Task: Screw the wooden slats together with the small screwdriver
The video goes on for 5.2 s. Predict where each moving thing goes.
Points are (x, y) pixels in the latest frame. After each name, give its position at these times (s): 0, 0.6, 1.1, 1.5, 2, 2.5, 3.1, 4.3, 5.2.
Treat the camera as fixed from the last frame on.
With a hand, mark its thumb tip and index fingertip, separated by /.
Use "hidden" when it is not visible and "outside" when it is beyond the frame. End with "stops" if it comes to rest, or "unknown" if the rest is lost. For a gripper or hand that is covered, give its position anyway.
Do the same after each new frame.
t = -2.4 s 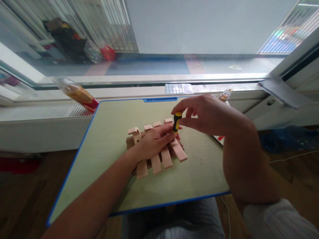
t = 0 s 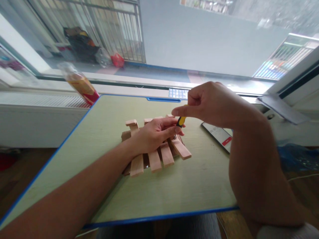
right hand: (176, 113)/(194, 113) (183, 114)/(184, 113) (178, 111)/(197, 112) (174, 113)/(196, 113) (182, 115)/(185, 116) (178, 114)/(196, 115) (185, 116)/(181, 112) (178, 116)/(190, 113) (179, 115)/(194, 117)

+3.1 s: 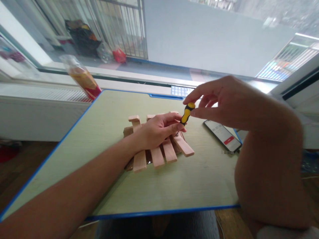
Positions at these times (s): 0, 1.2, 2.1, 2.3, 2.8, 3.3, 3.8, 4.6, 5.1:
right hand: (191, 113)/(187, 108) (183, 112)/(196, 110) (185, 111)/(200, 114) (183, 110)/(201, 113) (193, 114)/(187, 111) (188, 112)/(193, 114) (185, 116)/(193, 113) (188, 114)/(197, 116) (185, 112)/(197, 112)

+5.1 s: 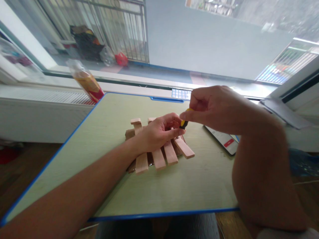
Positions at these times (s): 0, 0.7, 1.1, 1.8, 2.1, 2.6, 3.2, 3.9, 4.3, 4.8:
right hand: (186, 115)/(197, 116) (189, 116)/(188, 115) (186, 116)/(194, 118) (179, 111)/(198, 113) (177, 109)/(198, 112) (186, 115)/(184, 109) (188, 113)/(192, 114) (189, 114)/(184, 111) (189, 114)/(186, 114) (187, 115)/(193, 117)

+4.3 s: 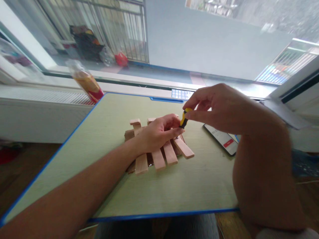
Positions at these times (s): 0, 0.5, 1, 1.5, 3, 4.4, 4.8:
right hand: (189, 114)/(186, 114) (187, 115)/(193, 117) (183, 113)/(201, 114) (182, 111)/(205, 113) (183, 115)/(201, 117) (186, 115)/(199, 117) (180, 113)/(204, 115)

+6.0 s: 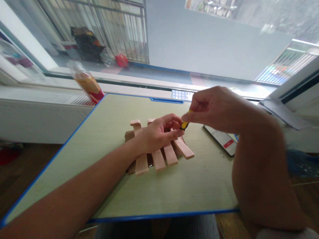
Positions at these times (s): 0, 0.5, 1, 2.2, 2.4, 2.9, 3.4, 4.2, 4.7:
right hand: (185, 118)/(198, 119) (181, 118)/(202, 118) (190, 119)/(185, 120) (183, 119)/(192, 115) (189, 119)/(183, 115) (186, 118)/(198, 119) (183, 116)/(201, 118) (186, 121)/(191, 120) (180, 117)/(200, 120)

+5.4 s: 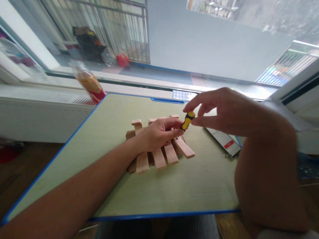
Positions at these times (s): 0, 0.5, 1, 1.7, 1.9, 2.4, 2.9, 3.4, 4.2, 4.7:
right hand: (191, 121)/(186, 116) (190, 117)/(189, 117) (185, 117)/(199, 119) (184, 117)/(193, 115) (191, 118)/(186, 115) (190, 117)/(192, 118) (184, 116)/(200, 119) (191, 120)/(185, 118) (185, 119)/(199, 121) (186, 120)/(187, 114)

